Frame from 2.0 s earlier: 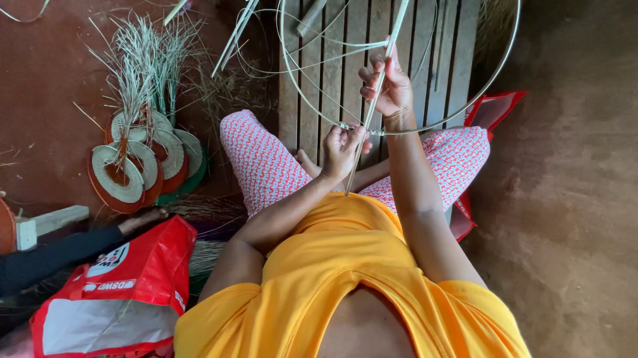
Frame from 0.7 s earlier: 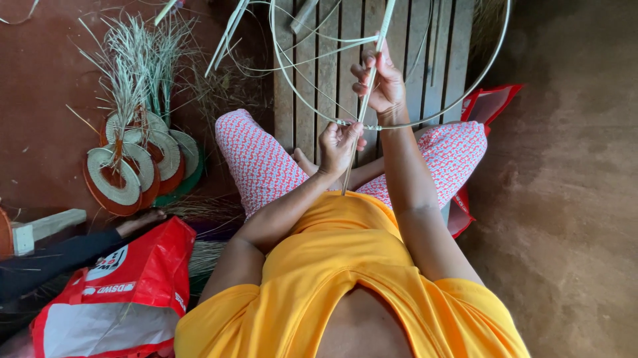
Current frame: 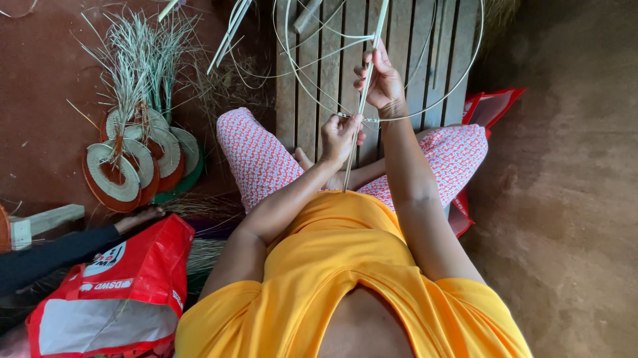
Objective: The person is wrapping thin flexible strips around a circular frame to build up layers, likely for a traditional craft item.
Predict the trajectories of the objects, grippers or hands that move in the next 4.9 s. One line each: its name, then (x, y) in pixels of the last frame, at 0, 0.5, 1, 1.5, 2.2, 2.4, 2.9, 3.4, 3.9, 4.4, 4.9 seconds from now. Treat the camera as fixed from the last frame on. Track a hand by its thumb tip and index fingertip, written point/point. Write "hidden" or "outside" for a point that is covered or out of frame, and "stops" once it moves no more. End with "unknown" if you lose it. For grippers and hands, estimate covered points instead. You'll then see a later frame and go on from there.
bamboo hoop frame with central stick: (378, 40) (421, 12) (443, 10) (443, 10) (399, 29) (377, 46) (365, 58) (377, 76) (382, 105) (429, 36) outside
thin flexible wrapping strip: (299, 68) (319, 12) (309, 10) (315, 8) (349, 41) (289, 53) (297, 28) (356, 79) (298, 15) (312, 13) (256, 71)
left hand: (359, 114)/(355, 121) (368, 112)/(364, 112) (375, 116)/(374, 115) (376, 122)/(375, 121) (363, 82)/(360, 52) (361, 43)/(367, 18) (359, 56)/(357, 60) (357, 77)/(347, 80) (297, 0)/(292, 3) (295, 3)/(291, 13) (377, 105)/(374, 98)
right hand: (375, 54)/(374, 37) (408, 50)/outside (416, 66)/outside (413, 70)/outside (397, 40)/(392, 25) (378, 54)/(372, 42) (368, 68)/(375, 52) (382, 91)/(379, 71) (394, 124)/(389, 106) (427, 63)/(430, 41) outside

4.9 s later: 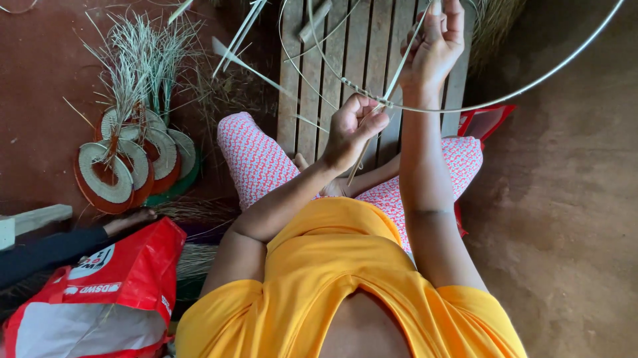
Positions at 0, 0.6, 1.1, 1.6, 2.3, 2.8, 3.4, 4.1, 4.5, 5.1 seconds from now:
bamboo hoop frame with central stick: (431, 8) (435, 9) (429, 6) (433, 11) (400, 32) (403, 31) (441, 14) (432, 41) (377, 60) (370, 68)
thin flexible wrapping strip: (264, 78) (306, 99) (303, 87) (305, 98) (306, 77) (306, 104) (301, 105) (316, 92) (320, 85) (292, 70)
left hand: (381, 115)/(377, 109) (383, 111)/(377, 114) (375, 114)/(368, 124) (375, 118)/(372, 125) (366, 123)/(361, 131) (368, 124)/(364, 131) (381, 129)/(373, 136) (294, 110)/(288, 116) (296, 78)/(289, 56) (360, 71)/(353, 79)
right hand: (435, 5)/outside (442, 4)/(446, 0) (424, 24)/outside (427, 32)/(441, 2) (394, 54)/(400, 33) (397, 54)/(404, 31) (420, 59)/(430, 33) (425, 53)/(427, 36) (378, 67)/(377, 59) (373, 73)/(376, 60)

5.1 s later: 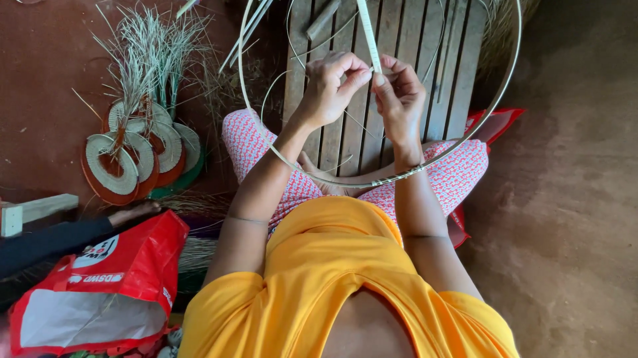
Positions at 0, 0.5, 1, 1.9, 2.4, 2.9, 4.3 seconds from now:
bamboo hoop frame with central stick: (378, 70) (487, 86) (391, 112) (385, 101) (389, 77) (376, 80) (362, 85)
thin flexible wrapping strip: (299, 70) (297, 103) (292, 111) (338, 120) (330, 95) (330, 107) (355, 119)
long narrow bamboo rib strip: hidden hidden hidden (314, 20) (261, 17) (345, 85) (357, 89)
left hand: (367, 72)/(360, 80) (198, 112)/(196, 111) (272, 42)/(263, 17) (307, 44)/(310, 31) (210, 54)/(218, 48) (309, 101)/(306, 99) (352, 93)/(344, 97)
right hand: (381, 75)/(384, 62) (479, 92)/(480, 88) (391, 117)/(390, 117) (384, 103)/(382, 100) (390, 86)/(389, 83) (377, 91)/(376, 87) (363, 96)/(362, 94)

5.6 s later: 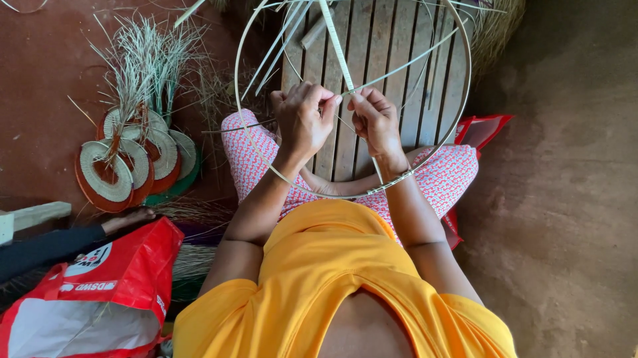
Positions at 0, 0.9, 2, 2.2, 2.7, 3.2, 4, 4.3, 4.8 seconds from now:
bamboo hoop frame with central stick: (352, 92) (352, 92) (351, 92) (351, 92) (352, 91) (404, 73) (381, 83) stops
thin flexible wrapping strip: (346, 122) (346, 124) (347, 124) (348, 125) (347, 126) (347, 107) hidden hidden hidden
long narrow bamboo rib strip: (344, 94) (344, 97) (345, 97) (345, 97) (346, 96) (376, 87) (368, 92) stops
left hand: (337, 96)/(330, 100) (338, 99)/(331, 103) (337, 100)/(330, 104) (339, 100)/(331, 103) (342, 99)/(333, 102) (296, 108)/(290, 111) (349, 102)/(350, 101) (351, 99)/(349, 102) (352, 97)/(353, 96)
right hand: (355, 96)/(353, 97) (356, 94)/(351, 106) (356, 93)/(350, 107) (357, 94)/(351, 106) (357, 92)/(351, 106) (408, 76)/(402, 88) (386, 84)/(381, 98) stops

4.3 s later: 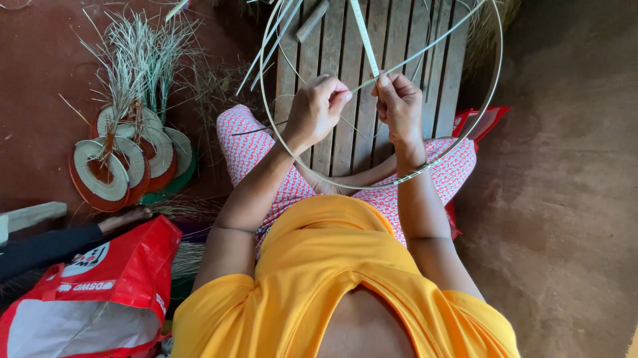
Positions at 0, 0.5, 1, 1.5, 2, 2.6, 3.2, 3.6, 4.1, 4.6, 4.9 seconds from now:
bamboo hoop frame with central stick: (378, 76) (378, 74) (365, 78) (354, 84) (352, 94) (344, 104) (336, 115) (339, 112) (367, 120) (354, 105) (358, 102)
thin flexible wrapping strip: hidden hidden (281, 111) (363, 119) (370, 109) (365, 117) (352, 132) (327, 127) (242, 81) (290, 70) (257, 73)
long narrow bamboo rib strip: (364, 85) (366, 82) (369, 78) (367, 81) (364, 92) (348, 101) (345, 107) (345, 109) (362, 121) (356, 103) (361, 100)
left hand: (348, 92)/(345, 96) (349, 91)/(349, 89) (350, 80)/(348, 84) (362, 73)/(359, 83) (353, 74)/(351, 85) (323, 79)/(325, 83) (317, 120)/(342, 108) (349, 83)/(345, 83) (233, 78)/(232, 75) (344, 107)/(347, 111) (355, 109)/(351, 121)
right hand: (382, 76)/(376, 91) (381, 74)/(376, 88) (370, 79)/(370, 96) (357, 91)/(360, 104) (349, 104)/(357, 112) (345, 105)/(352, 118) (334, 118)/(343, 124) (338, 116)/(351, 111) (358, 126)/(363, 122) (349, 107)/(351, 104) (353, 103)/(354, 100)

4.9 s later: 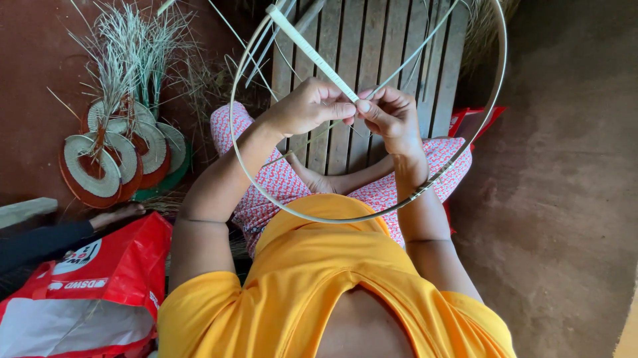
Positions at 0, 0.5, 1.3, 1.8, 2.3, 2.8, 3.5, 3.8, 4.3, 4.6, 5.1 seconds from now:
bamboo hoop frame with central stick: (362, 102) (359, 106) (375, 77) (444, 25) (463, 32) (383, 62) (359, 71) (357, 74) (353, 75) (351, 73) (356, 56)
thin flexible wrapping strip: (259, 72) (255, 74) (228, 80) (373, 115) (366, 123) (365, 122) (359, 124) (357, 124) (352, 121) (348, 119) (342, 115)
long narrow bamboo rib strip: (364, 99) (362, 102) (410, 89) (452, 28) (462, 29) (418, 72) (408, 84) (401, 90) (396, 93) (393, 91) (383, 73)
left hand: (358, 110)/(354, 121) (360, 114)/(355, 122) (355, 72)/(356, 74) (364, 125)/(362, 126) (310, 133)/(320, 104) (373, 82)/(369, 95) (362, 101)/(357, 106) (360, 109)/(355, 108) (358, 113)/(352, 107) (357, 109)/(350, 103) (350, 85)/(343, 84)
right hand: (356, 103)/(357, 100) (354, 107)/(355, 104) (368, 90)/(360, 86) (435, 38)/(431, 34) (457, 44)/(453, 41) (382, 97)/(384, 91) (369, 112)/(370, 104) (365, 116)/(367, 108) (362, 120)/(364, 109) (361, 118)/(362, 107) (364, 100)/(363, 88)

